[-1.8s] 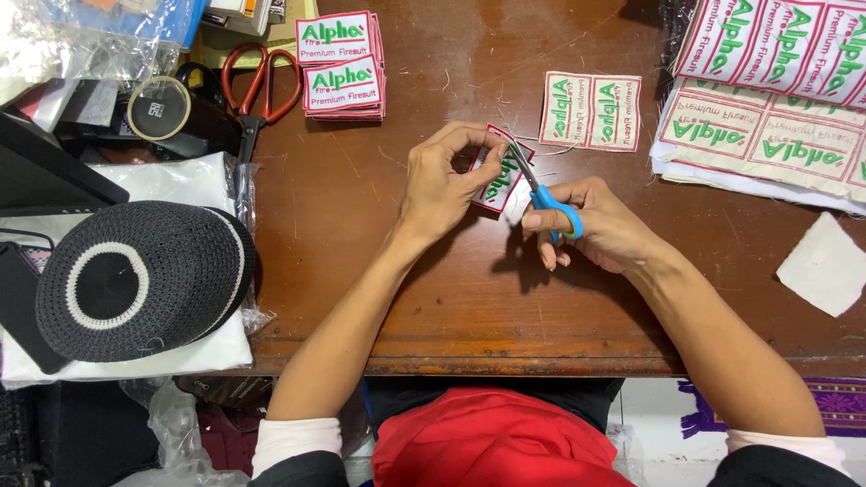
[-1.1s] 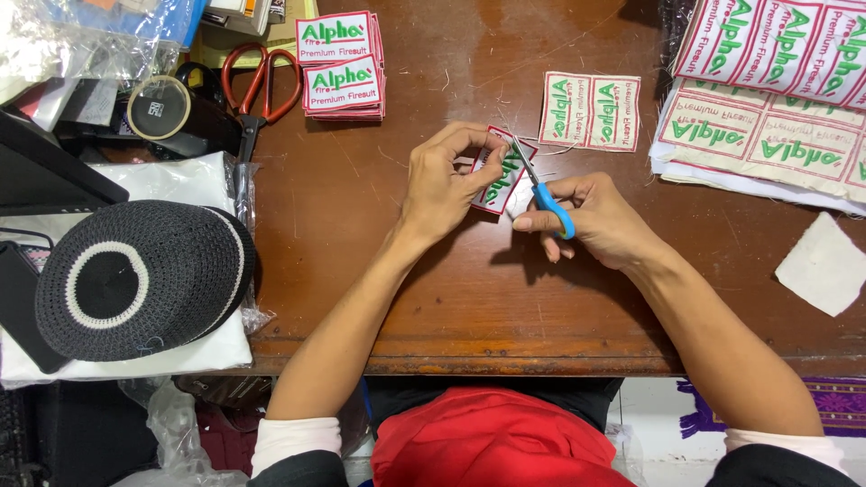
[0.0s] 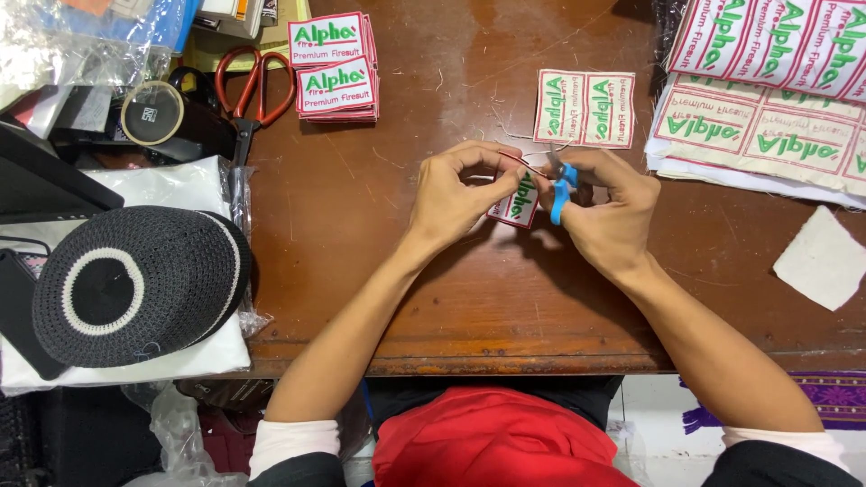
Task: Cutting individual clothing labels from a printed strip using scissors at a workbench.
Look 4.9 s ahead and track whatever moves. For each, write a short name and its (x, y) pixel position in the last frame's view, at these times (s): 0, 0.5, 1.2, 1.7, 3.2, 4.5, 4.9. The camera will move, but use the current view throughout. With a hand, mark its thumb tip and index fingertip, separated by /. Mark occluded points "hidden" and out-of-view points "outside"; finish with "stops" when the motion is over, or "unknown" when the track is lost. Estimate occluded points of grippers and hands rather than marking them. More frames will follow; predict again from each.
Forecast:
blue-handled scissors: (563, 177) (563, 177) (566, 172) (533, 199) (600, 138) (541, 192) (538, 194)
single red-bordered Alpha clothing label: (516, 193) (515, 193) (510, 196) (494, 174) (528, 176) (524, 168) (526, 160)
left hand: (520, 176)/(517, 167) (513, 174)/(514, 168) (515, 175)/(508, 167) (496, 156)/(494, 149) (494, 189)/(486, 147) (508, 160)/(502, 125) (506, 157)/(504, 122)
right hand: (532, 172)/(549, 162) (532, 173)/(550, 163) (532, 174)/(549, 160) (515, 241)/(523, 242) (547, 155)/(571, 140) (524, 218)/(526, 226) (519, 225)/(525, 232)

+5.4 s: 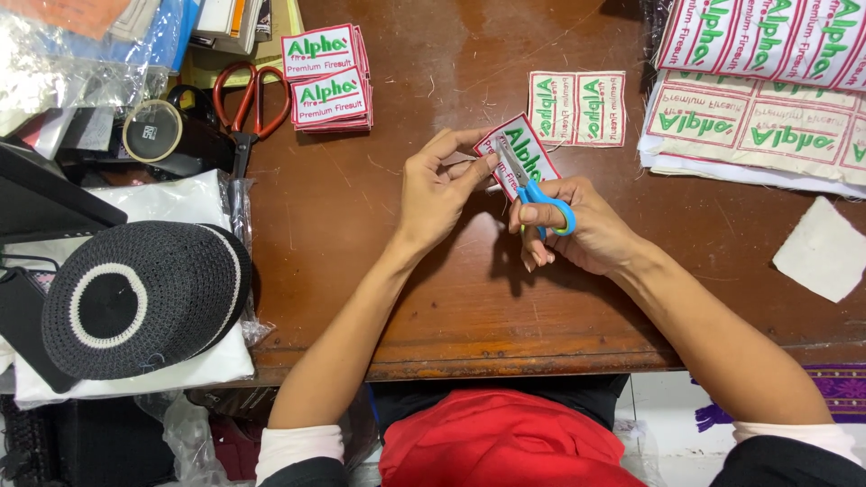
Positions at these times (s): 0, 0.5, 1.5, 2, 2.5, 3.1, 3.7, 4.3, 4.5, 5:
blue-handled scissors: (529, 189) (522, 191) (512, 206) (603, 141) (577, 152) (574, 154) (530, 200) stops
single red-bordered Alpha clothing label: (518, 158) (525, 150) (527, 144) (496, 180) (506, 175) (503, 186) (480, 181) (485, 187) (486, 188) (490, 196)
left hand: (496, 156)/(491, 126) (502, 158)/(492, 127) (497, 155)/(488, 131) (493, 160)/(484, 122) (517, 177)/(514, 160) (507, 170)/(507, 166) (481, 157)/(480, 150) (477, 162)/(480, 155) (476, 162)/(477, 156) (479, 170)/(484, 159)
right hand: (517, 214)/(517, 226) (508, 221)/(502, 221) (493, 245)/(498, 238) (549, 156)/(573, 139) (527, 170)/(546, 155) (528, 173)/(542, 157) (515, 242)/(524, 238) (507, 234)/(514, 235) (508, 236)/(516, 237) (521, 236)/(525, 243)

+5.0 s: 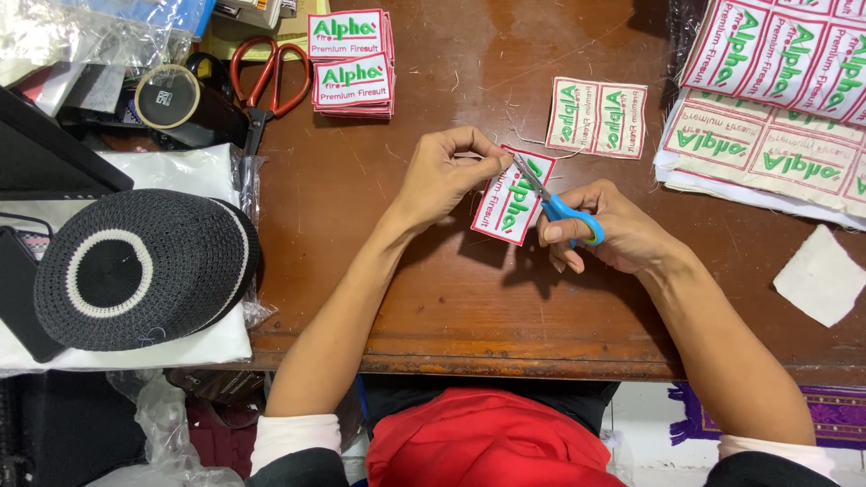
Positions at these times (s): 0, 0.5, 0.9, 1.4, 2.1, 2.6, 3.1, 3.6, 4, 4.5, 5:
blue-handled scissors: (551, 202) (548, 205) (550, 203) (567, 193) (606, 147) (593, 157) (598, 157) (590, 166) stops
single red-bordered Alpha clothing label: (513, 195) (507, 200) (508, 194) (505, 186) (533, 185) (518, 203) (528, 200) (540, 217) (547, 214) (544, 224) (543, 221)
left hand: (506, 168)/(510, 158) (503, 172)/(506, 161) (501, 167)/(502, 158) (495, 167)/(496, 157) (481, 183)/(486, 159) (527, 186)/(530, 174) (539, 186)/(534, 148) (529, 185)/(537, 180) (528, 186)/(535, 176) (534, 190)/(531, 188) (530, 182)/(532, 180)
right hand: (541, 238)/(543, 245) (539, 242)/(545, 245) (534, 243)/(544, 244) (542, 226)/(549, 224) (558, 164)/(580, 152) (545, 177)/(564, 158) (545, 182)/(565, 165) (544, 189)/(564, 170) (550, 182)/(566, 168) stops

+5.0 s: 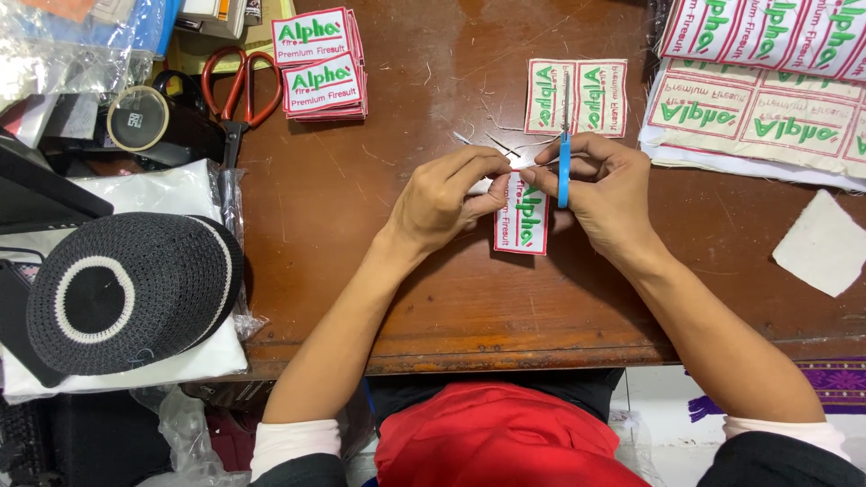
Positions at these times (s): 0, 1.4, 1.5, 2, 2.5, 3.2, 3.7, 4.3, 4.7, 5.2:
blue-handled scissors: (564, 146) (529, 167) (529, 166) (529, 168) stops
single red-bordered Alpha clothing label: (521, 212) (472, 190) (470, 192) (466, 195) (464, 194) (465, 195) (465, 196) (462, 197) stops
left hand: (505, 174)/(505, 171) (473, 153)/(474, 146) (475, 155)/(474, 149) (471, 152)/(472, 151) (468, 155)/(469, 153) (466, 157)/(469, 152) (466, 159)/(469, 157) stops
right hand: (524, 172)/(540, 160) (546, 180)/(542, 155) (548, 183)/(543, 155) (555, 182)/(543, 159) (558, 183)/(543, 162) (560, 174)/(546, 160) (557, 180)/(545, 164) stops

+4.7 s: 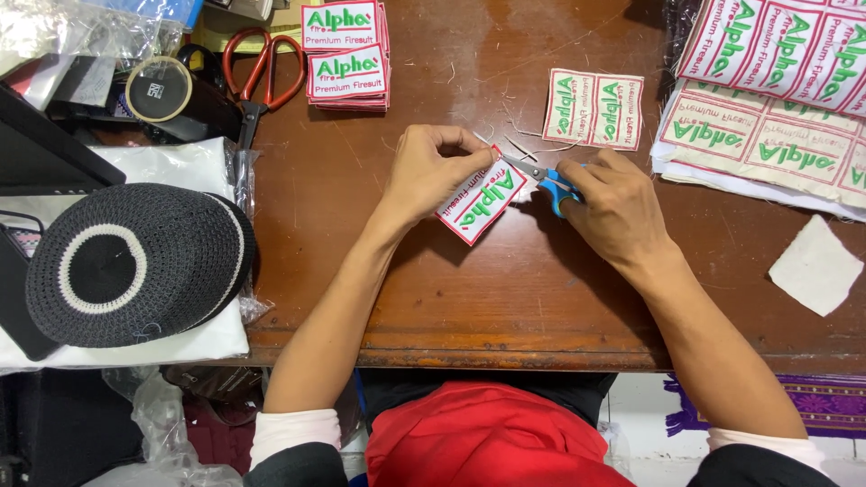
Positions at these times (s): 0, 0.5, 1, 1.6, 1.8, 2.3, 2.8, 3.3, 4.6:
blue-handled scissors: (544, 176) (542, 178) (546, 175) (570, 170) (583, 155) (593, 155) (587, 162) (593, 159) (587, 189)
single red-bordered Alpha clothing label: (482, 195) (479, 196) (482, 194) (495, 184) (504, 200) (542, 201) (568, 208) (570, 209) (537, 167)
left hand: (492, 156)/(491, 155) (493, 160)/(490, 158) (491, 156)/(488, 154) (499, 160)/(504, 146) (519, 171)/(522, 152) (537, 169)/(548, 151) (534, 180)/(544, 174) (530, 177)/(538, 170) (517, 135)/(515, 104)
right hand: (572, 192)/(562, 170) (568, 192)/(563, 174) (564, 197)/(558, 173) (534, 201)/(544, 182) (535, 183)/(554, 150) (547, 173)/(568, 145) (549, 175)/(568, 150) (552, 171)/(572, 147) (546, 231)/(559, 220)

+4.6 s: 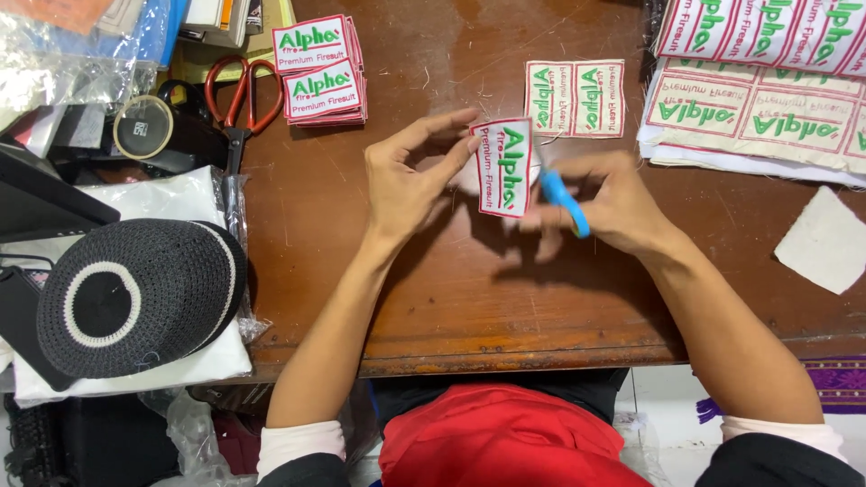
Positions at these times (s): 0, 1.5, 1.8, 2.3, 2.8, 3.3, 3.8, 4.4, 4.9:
blue-handled scissors: (555, 187) (530, 197) (530, 198) (522, 196) (602, 143) (576, 149) (565, 159) (571, 154) (560, 197)
single red-bordered Alpha clothing label: (503, 168) (509, 175) (510, 175) (512, 173) (487, 171) (505, 194) (508, 190) (509, 190) (488, 189)
left hand: (480, 138)/(473, 107) (491, 157)/(486, 129) (492, 158)/(487, 129) (492, 153)/(486, 125) (482, 147)/(478, 124) (503, 169)/(507, 155) (511, 172)/(514, 166) (504, 172)/(508, 165) (484, 161)/(486, 154)
right hand: (517, 232)/(529, 220) (527, 244)/(519, 239) (528, 241)/(518, 237) (514, 237)/(509, 238) (540, 156)/(565, 144) (524, 164)/(544, 145) (522, 170)/(541, 153) (524, 170)/(544, 152) (530, 253)/(544, 233)

